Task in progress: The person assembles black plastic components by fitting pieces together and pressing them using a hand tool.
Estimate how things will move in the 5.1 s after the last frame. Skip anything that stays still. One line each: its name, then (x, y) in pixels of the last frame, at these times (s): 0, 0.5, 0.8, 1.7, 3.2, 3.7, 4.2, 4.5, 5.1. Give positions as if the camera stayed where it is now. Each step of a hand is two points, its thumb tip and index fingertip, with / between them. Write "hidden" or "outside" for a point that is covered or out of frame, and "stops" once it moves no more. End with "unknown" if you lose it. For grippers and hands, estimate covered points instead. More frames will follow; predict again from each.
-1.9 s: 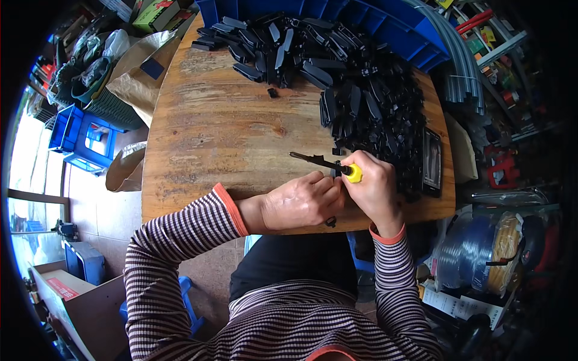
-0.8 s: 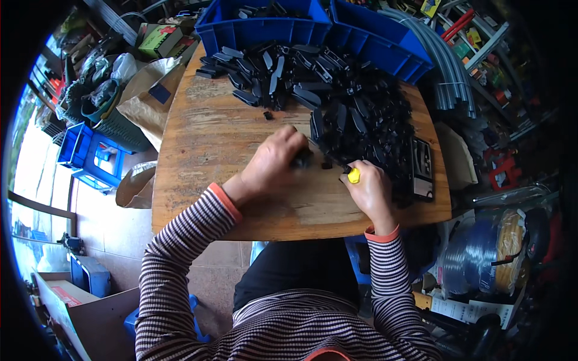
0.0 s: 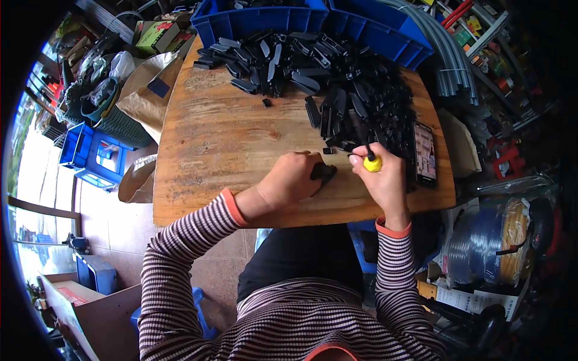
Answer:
yellow and black screwdriver: (371, 161) (343, 172) (383, 154) (335, 153) hidden (535, 292) (377, 206) (352, 166) (352, 149)
black plastic component: (322, 174) (326, 190) (329, 188) hidden hidden hidden hidden hidden hidden
black plastic component: (312, 112) (312, 112) (312, 112) (312, 112) (312, 112) (312, 112) (312, 112) (299, 137) (334, 161)
left hand: (313, 180)/(318, 164) (318, 218)/(325, 196) (318, 225)/(328, 199) outside unknown
right hand: (353, 158)/(360, 155) (340, 172)/(341, 163) (345, 156)/(351, 154) (339, 154)/(339, 146) unknown

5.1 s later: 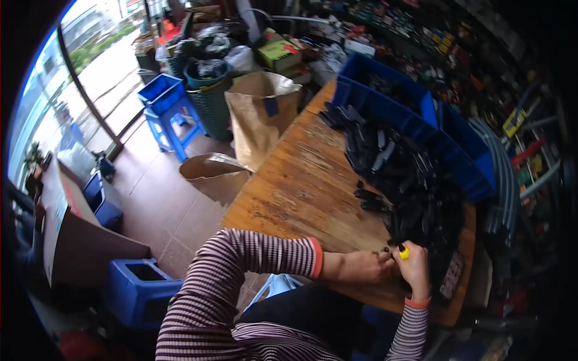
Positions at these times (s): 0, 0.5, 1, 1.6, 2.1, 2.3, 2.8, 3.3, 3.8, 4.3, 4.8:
yellow and black screwdriver: (403, 252) (394, 260) (401, 268) (427, 258) (417, 248) (429, 247) (404, 260) (418, 277) (394, 272) (429, 265) (410, 269)
black plastic component: (387, 255) (380, 262) (380, 267) (380, 266) (381, 267) (384, 263) (371, 207) hidden hidden hidden hidden
black plastic component: (375, 207) (375, 207) (375, 207) (375, 207) (375, 207) (375, 207) (381, 209) (382, 249) (388, 265) (387, 267) (380, 265)
left hand: (375, 276)/(385, 268) (358, 283)/(382, 273) (361, 286)/(379, 276) (358, 289)/(376, 282) (358, 287)/(381, 277) (367, 287)/(389, 278) (359, 213)/(373, 203) (359, 252)/(369, 246) (357, 285)/(379, 280) (357, 291)/(375, 284) (364, 266)/(380, 261)
right hand: (394, 253)/(400, 250) (388, 260)/(390, 253) (390, 267)/(399, 261) (404, 255)/(411, 255) (409, 235)/(411, 241) (409, 233)/(410, 238) (398, 259)/(404, 254) (406, 270)/(413, 269) (387, 271)/(394, 264) (404, 257)/(409, 258) (406, 261)/(411, 260)

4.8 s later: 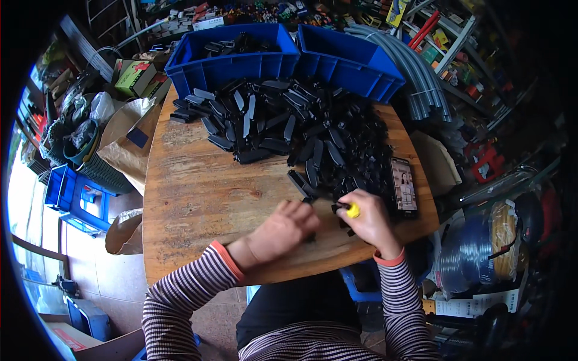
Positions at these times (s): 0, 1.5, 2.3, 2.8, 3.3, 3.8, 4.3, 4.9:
yellow and black screwdriver: (351, 209) (352, 218) (326, 225) (331, 227) (369, 179) (362, 208) (348, 214) (369, 200)
black plastic component: (301, 185) (318, 221) (315, 219) (313, 220) (313, 222) (291, 195) (253, 42) hidden
left hand: (301, 233)/(314, 220) (308, 243)/(324, 232) (308, 259)/(322, 242) (306, 258)/(322, 241) (305, 258)/(321, 241) (283, 207)/(298, 191) (268, 72)/(262, 62) (304, 232)/(325, 219)
right hand: (341, 205)/(346, 200) (338, 217)/(344, 209) (326, 221)/(323, 216) (324, 220)/(323, 215) (338, 178)/(342, 177) (349, 207)/(355, 201) (346, 215)/(349, 208) (357, 204)/(362, 196)

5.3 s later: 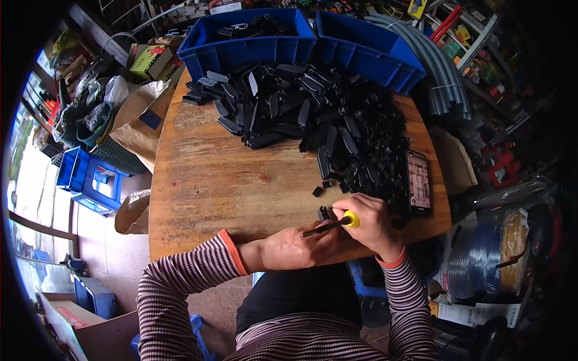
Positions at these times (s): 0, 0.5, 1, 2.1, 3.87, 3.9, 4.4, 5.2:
yellow and black screwdriver: (350, 218) (344, 226) (352, 188) (363, 200) (352, 218) (353, 218) (381, 202) (332, 215)
black plastic component: (266, 140) (266, 140) (266, 140) (307, 220) outside outside hidden hidden
black plastic component: (324, 218) (326, 218) (335, 226) hidden hidden hidden hidden hidden
black plastic component: hidden hidden hidden hidden hidden hidden (286, 135) (315, 219)
left hand: (316, 247)/(333, 237) (316, 254)/(328, 240) (316, 256)/(332, 239) (300, 236)/(301, 217) (247, 13)/outside (246, 13)/outside (278, 155)/(281, 149) (305, 250)/(321, 235)
right hand: (340, 212)/(342, 207) (338, 219)/(336, 213) (332, 184)/(338, 184) (347, 201)/(356, 196) (348, 220)/(351, 210) (347, 220)/(351, 210) (364, 205)/(373, 197) (325, 216)/(326, 207)

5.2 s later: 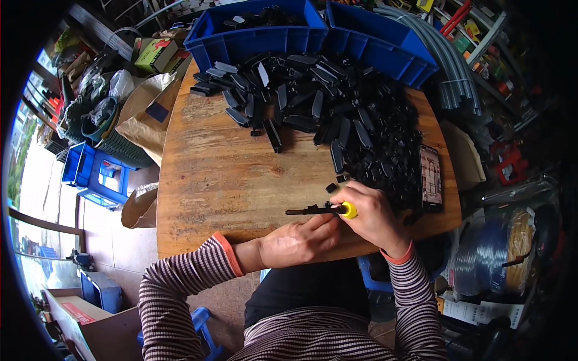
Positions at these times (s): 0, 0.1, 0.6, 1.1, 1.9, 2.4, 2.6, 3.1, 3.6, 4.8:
yellow and black screwdriver: (347, 209) (346, 212) (358, 203) (374, 199) (383, 199) (335, 176) (343, 170) (348, 172) (351, 173) (341, 196)
black plastic component: (273, 135) (273, 135) (273, 135) (273, 135) (325, 194) (312, 188) (305, 180) (319, 185) (322, 188) (316, 193)
left hand: (318, 244)/(335, 230) (318, 247)/(336, 232) (315, 253)/(332, 237) (315, 226)/(338, 212) (298, 184)/(314, 164) (312, 223)/(327, 207) (312, 215)/(325, 195) (324, 220)/(333, 202) (330, 225)/(341, 212) (325, 238)/(332, 227)
right hand: (340, 210)/(340, 201) (339, 211)/(338, 203) (339, 212)/(344, 205) (361, 196)/(364, 190) (361, 198)/(371, 193) (324, 174)/(328, 167) (329, 168)/(334, 163) (335, 171)/(340, 166) (338, 177)/(344, 171) (337, 192)/(337, 186)

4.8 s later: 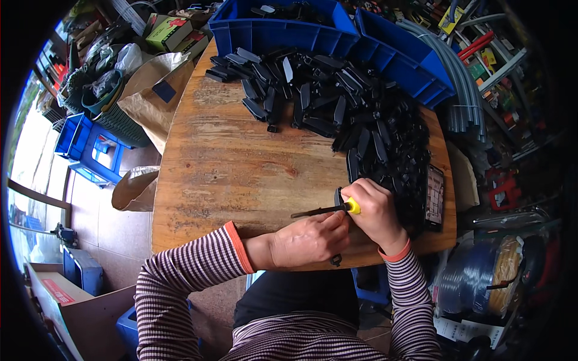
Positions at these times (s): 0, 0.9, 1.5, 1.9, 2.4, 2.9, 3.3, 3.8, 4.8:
yellow and black screwdriver: (350, 206) (363, 203) (363, 201) (340, 209) (357, 204) (373, 194) (356, 190) (379, 165) (359, 188)
black plastic component: (340, 203) (309, 185) hidden hidden hidden hidden hidden hidden hidden
black plastic component: (254, 109) (254, 109) (251, 104) (240, 110) (270, 149) (337, 200) (335, 199) (335, 199) (331, 216)
left hand: (329, 245)/(338, 236) (300, 179)/(312, 169) (246, 109)/(254, 97) (233, 109)/(239, 100) (259, 146)/(263, 137) (316, 217)/(331, 211) (323, 226)/(336, 216) (320, 233)/(334, 221) (316, 217)/(336, 202)
right hand: (347, 201)/(349, 195) (354, 205)/(357, 198) (355, 201)/(355, 192) (337, 210)/(337, 206) (345, 204)/(356, 199) (357, 190)/(366, 185) (346, 189)/(349, 184) (347, 171)/(352, 167) (351, 188)/(355, 182)

